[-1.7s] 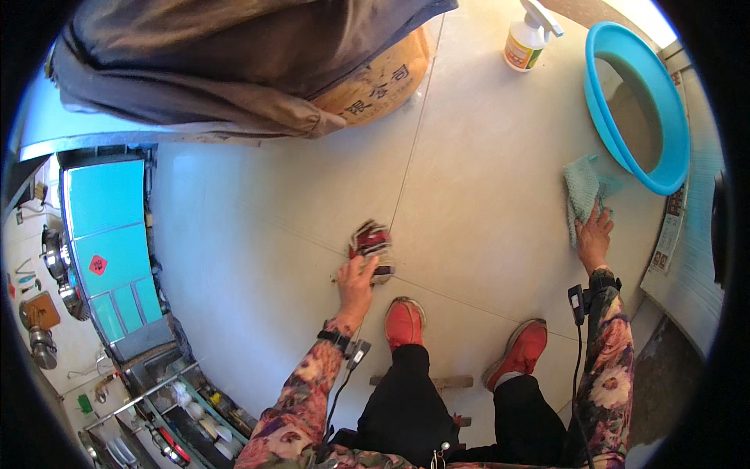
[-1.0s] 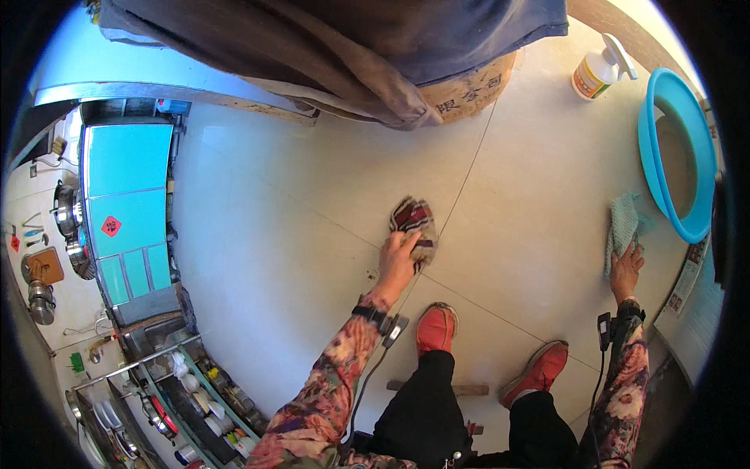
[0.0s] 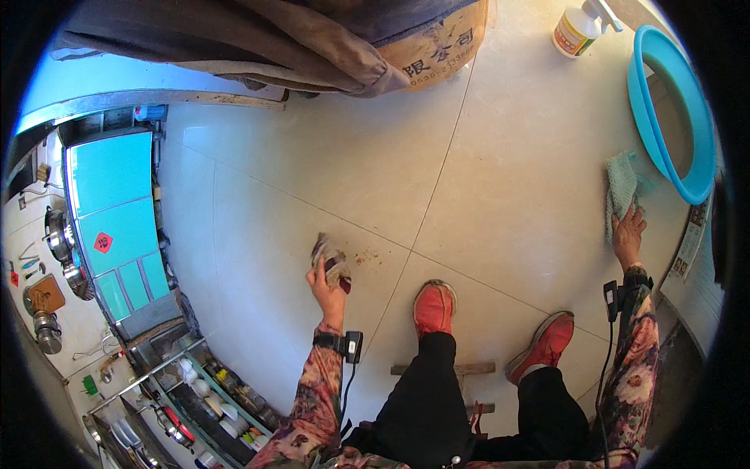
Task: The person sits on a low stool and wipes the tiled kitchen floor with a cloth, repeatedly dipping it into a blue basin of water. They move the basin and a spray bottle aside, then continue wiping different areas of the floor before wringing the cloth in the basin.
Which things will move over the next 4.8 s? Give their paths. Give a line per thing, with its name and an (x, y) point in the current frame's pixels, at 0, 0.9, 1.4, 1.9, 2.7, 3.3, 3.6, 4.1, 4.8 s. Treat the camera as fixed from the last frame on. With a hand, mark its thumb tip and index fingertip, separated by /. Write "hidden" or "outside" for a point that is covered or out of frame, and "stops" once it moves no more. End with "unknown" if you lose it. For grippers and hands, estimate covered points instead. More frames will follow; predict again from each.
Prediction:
red and beige striped rag: (330, 260) (293, 248) (255, 182) (265, 99) outside (597, 7) (661, 40) (663, 67) (663, 67)
light green cloth: (621, 188) (489, 206) (550, 378) (499, 379) (604, 271) (593, 255) (599, 269) (572, 232) (611, 99)
left hand: (334, 281)/(321, 263) (294, 254)/(282, 236) (245, 198)/(237, 174) (239, 176)/(222, 111) unknown
right hand: (618, 218)/(634, 203) (571, 229)/(566, 204) (572, 406)/(575, 394) (517, 412)/(516, 409) (639, 316)/(638, 312) (642, 316)/(641, 306) (645, 316)/(646, 305) (656, 213)/(644, 206) unknown

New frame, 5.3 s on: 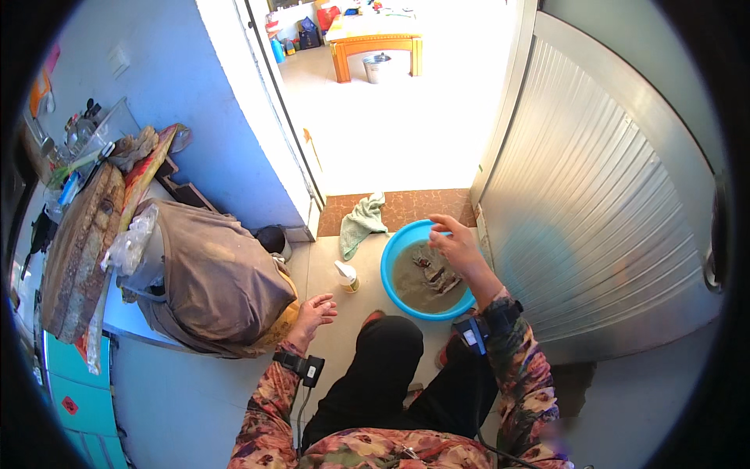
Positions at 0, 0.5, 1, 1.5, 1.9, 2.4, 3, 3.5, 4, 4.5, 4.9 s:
red and beige striped rag: (435, 272) (435, 272) (435, 272) (435, 272) (435, 272) (435, 272) (435, 272) (435, 272) (435, 272) (435, 272) (395, 251)
light green cloth: (362, 224) (362, 224) (363, 225) (362, 193) stops
white spray bottle: (348, 278) (348, 278) (348, 278) (348, 278) (346, 282) (374, 209) (404, 191) stops
blue plastic basin: (428, 271) (428, 271) (428, 271) (428, 271) (428, 271) (428, 271) (428, 271) (434, 270) (416, 254) (404, 247) (404, 247)
left hand: (330, 302)/(333, 295) (355, 224)/(355, 222) (363, 242)/(359, 244) (374, 219)/(372, 205) (335, 280)/(322, 265) (365, 202)/(358, 190) (406, 180)/(397, 170) (383, 256)/(378, 257) (361, 245)/(357, 248) (350, 238)/(345, 224) (384, 246)/(377, 253)
right hand: (431, 234)/(431, 219) (477, 271)/(478, 266) (480, 298)/(484, 295) (483, 297)/(485, 296) (483, 296)/(487, 297) (482, 296)/(485, 297) (479, 291)/(481, 292) (476, 287)/(479, 288) (457, 262)/(461, 263) (438, 239)/(444, 231) (403, 256)/(409, 252)

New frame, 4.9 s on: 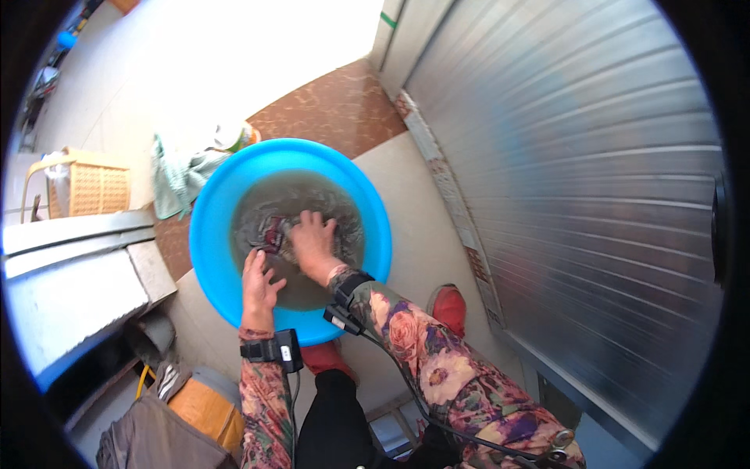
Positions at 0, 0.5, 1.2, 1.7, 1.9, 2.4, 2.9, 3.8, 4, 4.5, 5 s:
red and beige striped rag: (279, 236) (288, 253) (283, 258) (271, 262) (245, 259) (265, 244) (269, 260) (274, 268) (281, 260) (276, 261) (283, 250)
left hand: (258, 250)/(256, 250) (261, 258)/(280, 259) (288, 270)/(282, 247) (250, 290)/(242, 277) (207, 300)/(187, 277) (239, 260)/(228, 246) (250, 242)/(272, 239) (246, 257)/(268, 250) (257, 254)/(270, 248) (294, 265)/(263, 235) (298, 265)/(267, 237)
right hand: (294, 241)/(300, 229) (266, 294)/(272, 292) (288, 271)/(279, 267) (321, 241)/(312, 240) (299, 231)/(286, 225) (299, 220)/(302, 205) (271, 273)/(274, 268) (261, 293)/(265, 281) (274, 241)/(279, 234) (276, 255)/(269, 248) (288, 262)/(279, 254)

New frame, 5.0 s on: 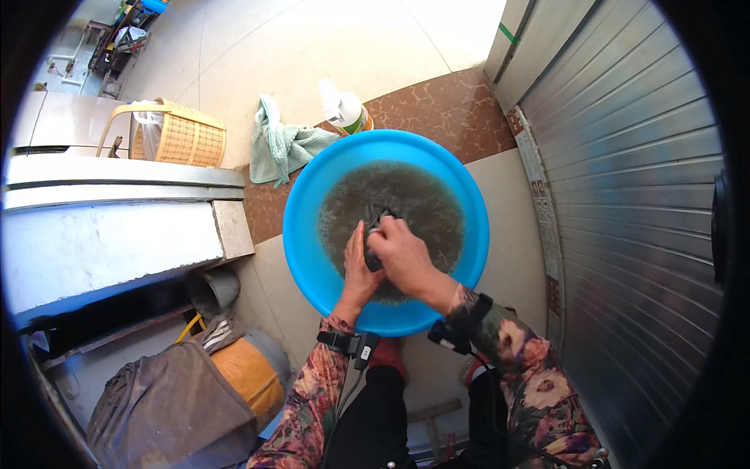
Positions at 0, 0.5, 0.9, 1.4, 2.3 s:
red and beige striped rag: (376, 240) (385, 237) (403, 268) (369, 276) (383, 269)
left hand: (389, 259)/(365, 224) (366, 257)/(369, 246) (402, 308)/(403, 275) (355, 259)/(364, 228) (388, 251)/(385, 234)
right hand: (382, 254)/(376, 244) (394, 251)/(400, 242) (396, 261)/(382, 270) (379, 280)/(361, 284) (378, 294)/(377, 286)

